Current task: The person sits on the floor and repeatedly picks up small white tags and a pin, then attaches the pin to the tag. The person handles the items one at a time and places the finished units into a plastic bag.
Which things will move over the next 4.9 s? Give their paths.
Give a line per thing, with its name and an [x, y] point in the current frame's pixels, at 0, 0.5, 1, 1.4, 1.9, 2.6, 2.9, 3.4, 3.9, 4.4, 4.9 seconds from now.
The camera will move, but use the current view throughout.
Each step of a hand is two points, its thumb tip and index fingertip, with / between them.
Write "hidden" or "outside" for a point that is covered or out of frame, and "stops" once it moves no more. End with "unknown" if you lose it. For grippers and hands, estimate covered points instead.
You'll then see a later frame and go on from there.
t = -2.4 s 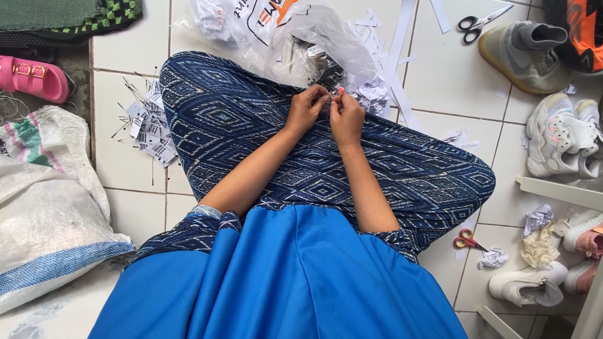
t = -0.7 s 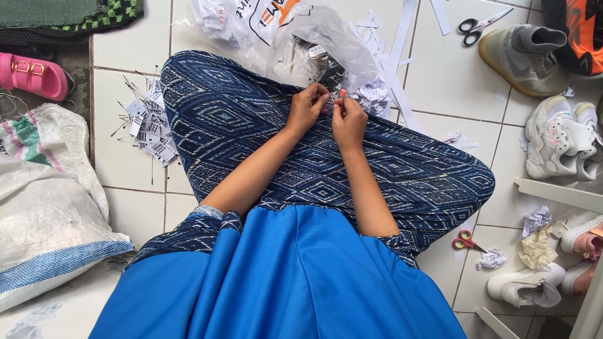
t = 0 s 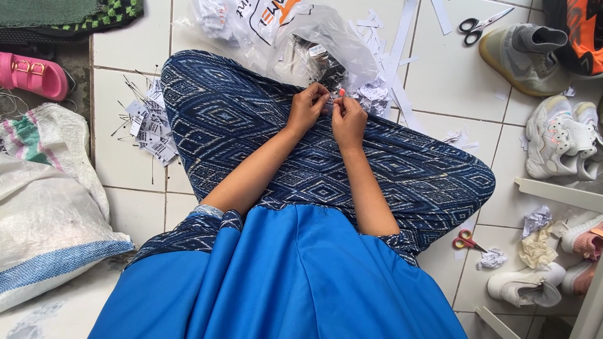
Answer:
safety pin with pink head: [341, 95] [342, 95] [342, 93] [338, 90] [338, 89] [430, 92] [428, 96] [433, 91] stops
left hand: [329, 94]/[330, 94] [328, 94]/[330, 94] [329, 94]/[330, 95] [330, 95]/[331, 96] [328, 93]/[330, 94] [331, 94]/[333, 90] [329, 95]/[329, 93] [333, 108]/[334, 104] [333, 113]/[334, 109] [337, 110]/[338, 108] [338, 114]/[338, 111]
right hand: [338, 104]/[334, 103] [338, 105]/[334, 103] [338, 104]/[334, 103] [335, 102]/[334, 101] [335, 100]/[334, 100] [413, 99]/[410, 96] [416, 97]/[429, 101] [343, 103]/[345, 102] [362, 95]/[362, 93] [367, 94]/[366, 94] [359, 80]/[356, 80]

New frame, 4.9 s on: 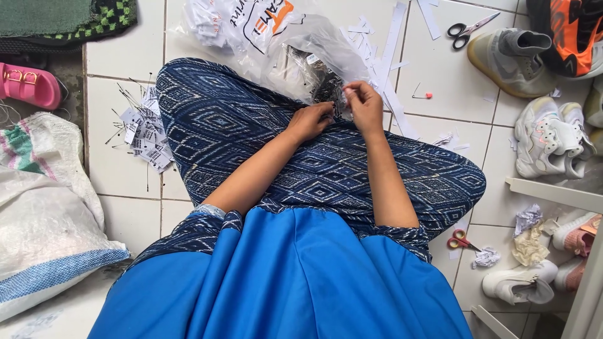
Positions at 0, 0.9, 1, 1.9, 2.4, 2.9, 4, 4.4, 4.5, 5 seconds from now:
small white printed tag: hidden hidden hidden [335, 106] [339, 113] [342, 124] [331, 111] stops
thin black tag fastener: [343, 92] [357, 102] [364, 104] [350, 102] [343, 109] [343, 121] [338, 104] stops
left hand: [330, 119]/[331, 116] [332, 124]/[335, 120] [333, 122]/[335, 118] [338, 103]/[340, 99] [343, 112]/[344, 110] [346, 128]/[346, 127] [331, 100]/[331, 99] stops
right hand: [351, 85]/[347, 86] [362, 103]/[360, 101] [370, 103]/[367, 101] [356, 104]/[352, 102] [348, 109]/[341, 99] [345, 125]/[339, 115] [341, 107]/[338, 110] stops

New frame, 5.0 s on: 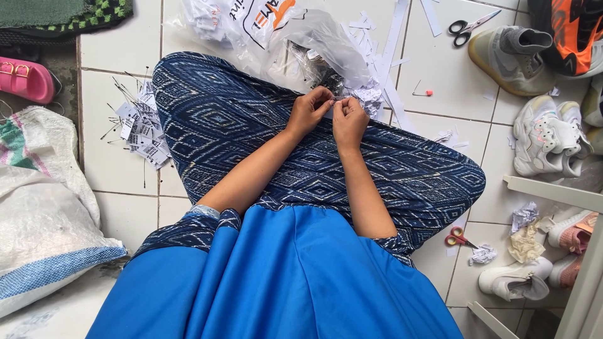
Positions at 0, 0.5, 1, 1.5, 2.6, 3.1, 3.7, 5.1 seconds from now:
small white printed tag: [331, 109] [329, 109] [329, 109] [332, 108] [328, 108] [333, 109] [335, 112] [340, 126]
thin black tag fastener: [335, 100] [334, 100] [334, 100] [337, 99] [334, 96] [340, 96] [341, 94] [344, 121]
left hand: [333, 100]/[334, 97] [331, 99]/[333, 98] [331, 99]/[333, 98] [331, 96]/[335, 97] [331, 91]/[333, 96] [329, 88]/[330, 89] [335, 92]/[336, 76] [343, 144]/[346, 138]
right hand: [340, 103]/[336, 107] [339, 102]/[334, 107] [338, 103]/[334, 106] [342, 99]/[338, 102] [335, 102]/[337, 96] [344, 102]/[347, 99] [348, 103]/[351, 99] [346, 116]/[348, 112]

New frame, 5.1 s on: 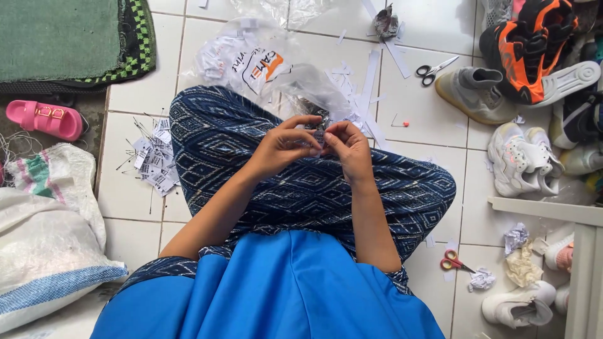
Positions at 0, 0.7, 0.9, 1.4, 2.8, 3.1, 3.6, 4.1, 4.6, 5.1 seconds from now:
small white printed tag: [318, 141] [140, 125] hidden hidden hidden hidden hidden hidden hidden hidden
thin black tag fastener: [321, 137] [136, 118] hidden hidden hidden hidden hidden hidden hidden hidden
small white printed tag: hidden hidden hidden hidden [304, 122] [320, 133] [307, 138] stops
left hand: [319, 154]/[321, 148] [133, 118]/[130, 113] [140, 140]/[137, 135] [157, 128]/[156, 106] [300, 134]/[301, 111] [318, 139]/[317, 135] [306, 140]/[302, 134] [306, 142]/[308, 124] [308, 141]/[310, 127] [309, 138]/[310, 126]
right hand: [324, 135]/[326, 132] [315, 124]/[315, 120] [316, 130]/[316, 126] [272, 112]/[281, 109] [309, 121]/[309, 125] [325, 133]/[325, 128] [388, 136]/[400, 130] [384, 139]/[385, 137] [382, 137]/[384, 138] [386, 139]/[392, 136]

